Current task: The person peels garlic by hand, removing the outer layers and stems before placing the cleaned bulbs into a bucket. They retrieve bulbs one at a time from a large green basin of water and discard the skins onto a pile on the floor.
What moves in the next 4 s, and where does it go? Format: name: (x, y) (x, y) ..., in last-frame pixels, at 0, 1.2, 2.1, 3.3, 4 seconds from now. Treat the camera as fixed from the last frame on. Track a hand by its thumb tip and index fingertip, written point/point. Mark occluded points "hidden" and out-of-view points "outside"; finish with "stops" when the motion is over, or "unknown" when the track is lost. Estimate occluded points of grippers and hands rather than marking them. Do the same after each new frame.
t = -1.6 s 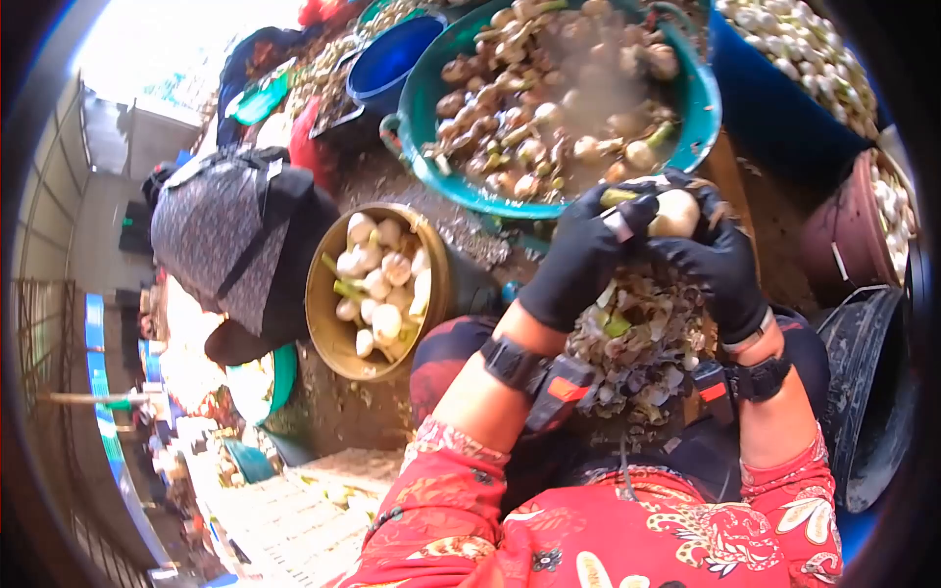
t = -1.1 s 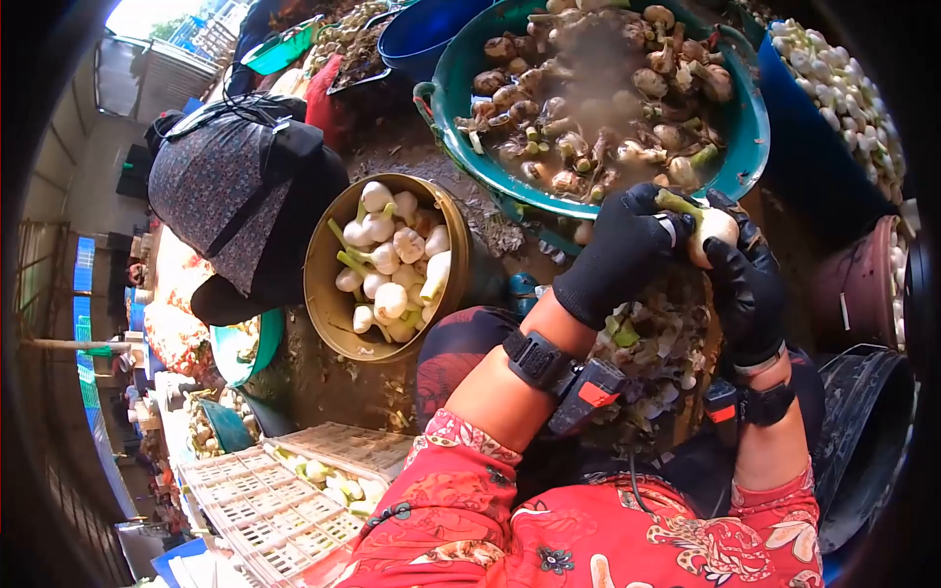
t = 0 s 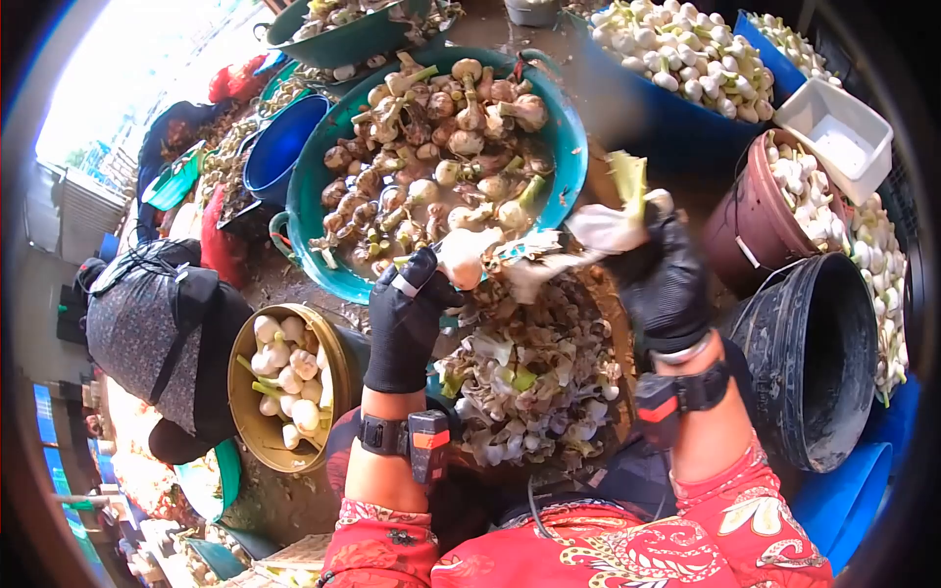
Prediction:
pale garlic bulb with short stem: hidden hidden (529, 271) (553, 297) (488, 267)
left hand: (435, 267)/(447, 258) (366, 259)/(363, 256) (503, 264)/(509, 276) (503, 283)/(506, 261) (449, 255)/(471, 253)
right hand: (641, 215)/(613, 233) (546, 322)/(557, 317) (521, 301)/(524, 240) (564, 275)/(531, 272) (549, 344)/(542, 335)

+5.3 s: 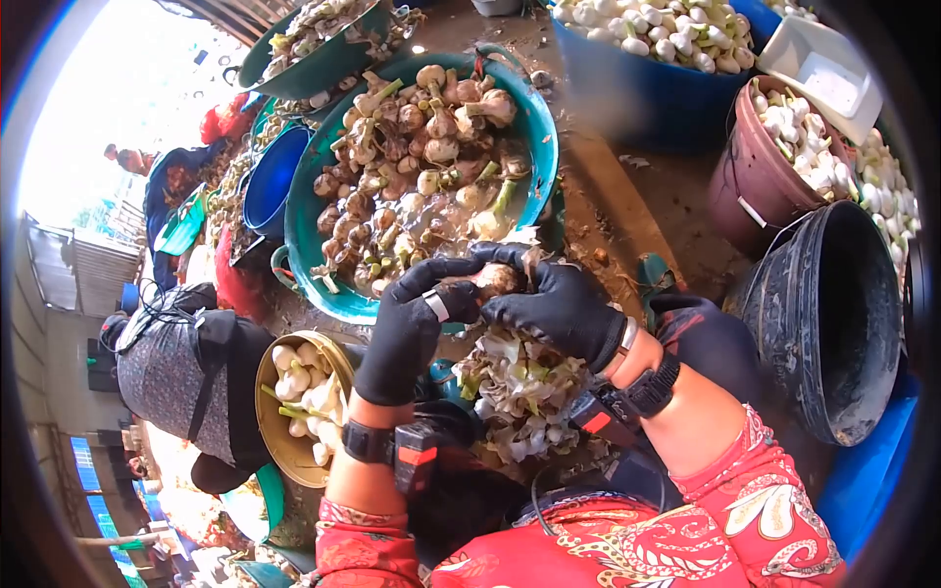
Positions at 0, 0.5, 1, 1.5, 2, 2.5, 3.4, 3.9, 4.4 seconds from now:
small brownish garlic bulb: (497, 281) (494, 275) (500, 281) (508, 326) (494, 297) (432, 266) hidden hidden hidden
left hand: (463, 296)/(467, 272) (455, 281)/(464, 269) (465, 290)/(475, 277) (476, 301)/(471, 268) (469, 301)/(476, 281) (407, 284)/(400, 260) (445, 254)/(432, 257) (456, 302)/(455, 263) (460, 283)/(471, 269)
right hand: (491, 310)/(478, 256) (488, 304)/(489, 253) (498, 299)/(491, 257) (515, 280)/(503, 309) (519, 254)/(503, 257) (526, 310)/(529, 298) (520, 287)/(524, 283) (482, 310)/(482, 259) (483, 307)/(489, 258)

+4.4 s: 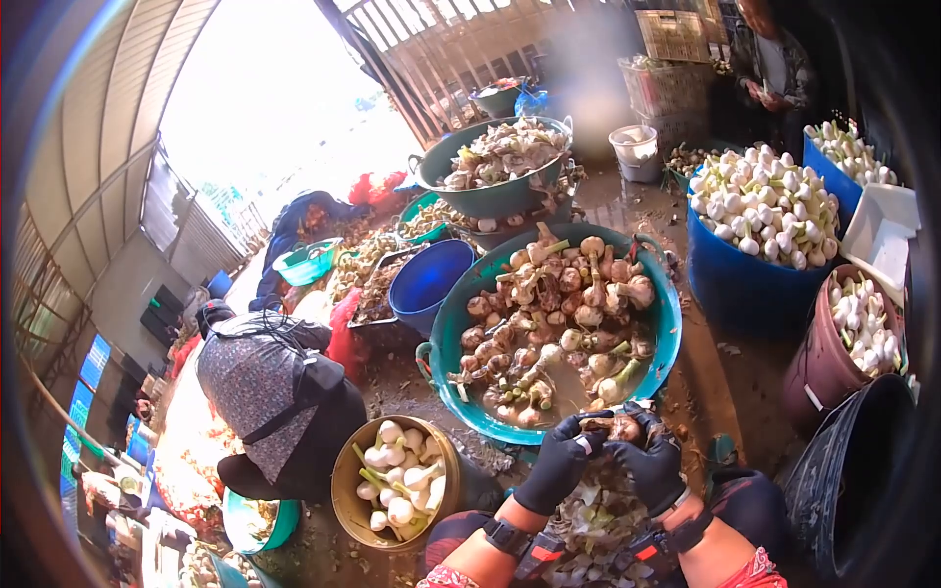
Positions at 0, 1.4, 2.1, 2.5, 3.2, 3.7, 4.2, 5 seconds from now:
pink garlic bulb: (623, 429) (621, 445) (626, 445) (621, 468) (590, 423) (613, 450) (614, 427) (622, 419)
left hand: (599, 428)/(605, 419) (603, 447)/(610, 427) (612, 446)/(619, 427) (592, 439)/(601, 419) (578, 431)/(581, 413) (610, 442)/(617, 430) (593, 429)/(602, 413) (604, 419)/(609, 405)
right hand: (609, 448)/(622, 415) (631, 436)/(622, 441) (637, 434)/(628, 433) (632, 443)/(637, 464) (610, 505)/(611, 498) (626, 454)/(626, 443) (627, 468)/(637, 467) (630, 435)/(631, 411)

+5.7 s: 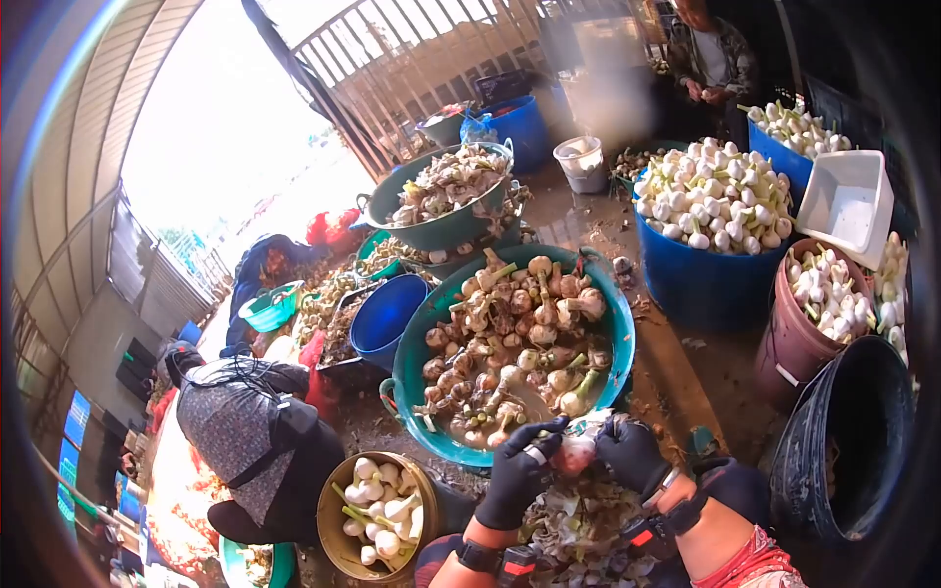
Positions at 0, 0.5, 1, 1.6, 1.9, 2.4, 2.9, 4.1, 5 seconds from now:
pink garlic bulb: (575, 453) (561, 434) (561, 428) (571, 428) (563, 427) (573, 427) (579, 429) (664, 409) hidden
left hand: (556, 443)/(559, 429) (541, 436)/(543, 425) (561, 441)/(555, 425) (559, 440)/(557, 426) (553, 440)/(558, 430) (550, 430)/(561, 430) (551, 432)/(569, 422) (624, 420)/(624, 379) (514, 419)/(519, 413)
right hand: (598, 438)/(600, 443) (588, 461)/(584, 453) (607, 430)/(596, 418) (588, 432)/(593, 429) (594, 433)/(596, 430) (615, 417)/(616, 419) (626, 410)/(630, 417) (624, 423)/(613, 420) (571, 451)/(569, 434)

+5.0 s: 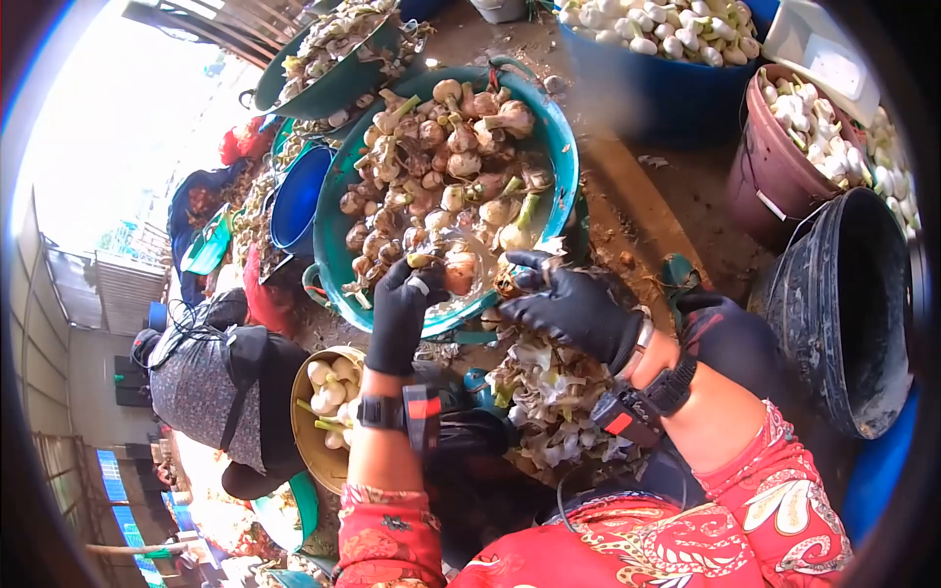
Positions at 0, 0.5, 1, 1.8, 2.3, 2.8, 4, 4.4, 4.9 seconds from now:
reddish-brown garlic bulb: (460, 270) (518, 293) (545, 318) (536, 323) (430, 299) hidden hidden hidden hidden
large pale garlic bulb: hidden hidden hidden hidden hidden hidden (549, 263) (532, 280) (539, 290)
left hand: (438, 275)/(443, 266) (493, 295)/(500, 280) (504, 320)/(516, 302) (504, 315)/(508, 305) (394, 315)/(394, 297) (452, 280)/(445, 236) (458, 290)/(450, 257) (492, 274)/(508, 282) (504, 305)/(504, 288)
right hand: (515, 305)/(509, 282) (508, 323)/(517, 261) (545, 291)/(530, 318) (536, 293)/(523, 293) (594, 278)/(602, 282) (551, 289)/(556, 289) (541, 290)/(534, 246) (525, 314)/(537, 236) (544, 312)/(530, 269)

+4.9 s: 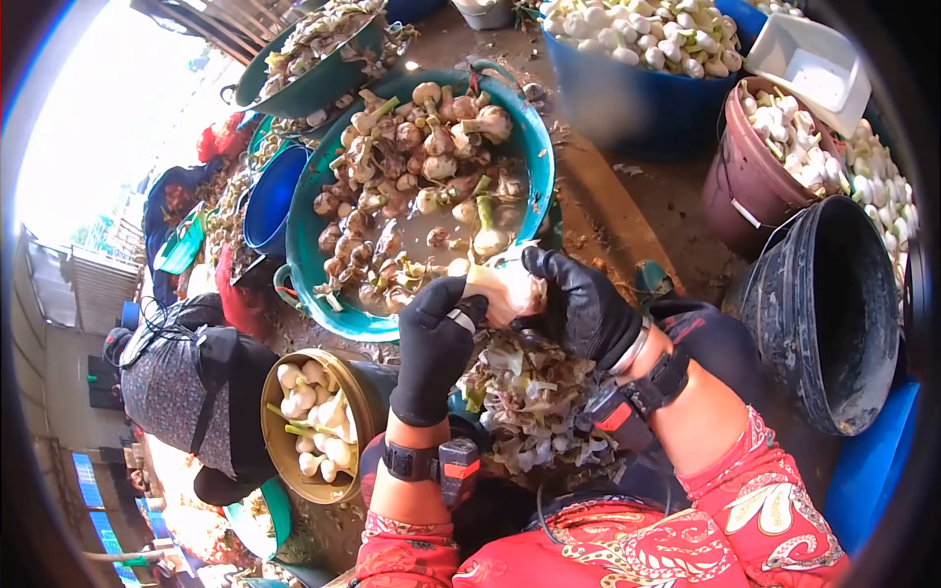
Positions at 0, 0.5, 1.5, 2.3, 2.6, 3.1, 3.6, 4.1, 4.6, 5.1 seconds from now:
large pale garlic bulb: (513, 291) (517, 286) (280, 373) hidden hidden hidden hidden hidden hidden hidden
garlic bulb with long green stem: hidden hidden hidden (462, 263) (511, 275) (524, 268) (502, 286) (509, 298) (514, 302) (421, 285)
left hand: (478, 305)/(478, 288) (472, 310)/(465, 272) (268, 363)/(264, 352) (432, 294)/(433, 276) (429, 299)/(433, 272) (438, 305)/(434, 283) (472, 290)/(473, 275) (467, 303)/(473, 292) (457, 319)/(462, 291) (399, 304)/(405, 285)
right hand: (519, 312)/(505, 270) (515, 286)/(501, 272) (553, 314)/(554, 309) (496, 310)/(480, 250) (498, 284)/(493, 253) (514, 272)/(513, 247) (493, 314)/(492, 255) (523, 273)/(494, 270) (526, 275)/(494, 289) (568, 250)/(541, 253)

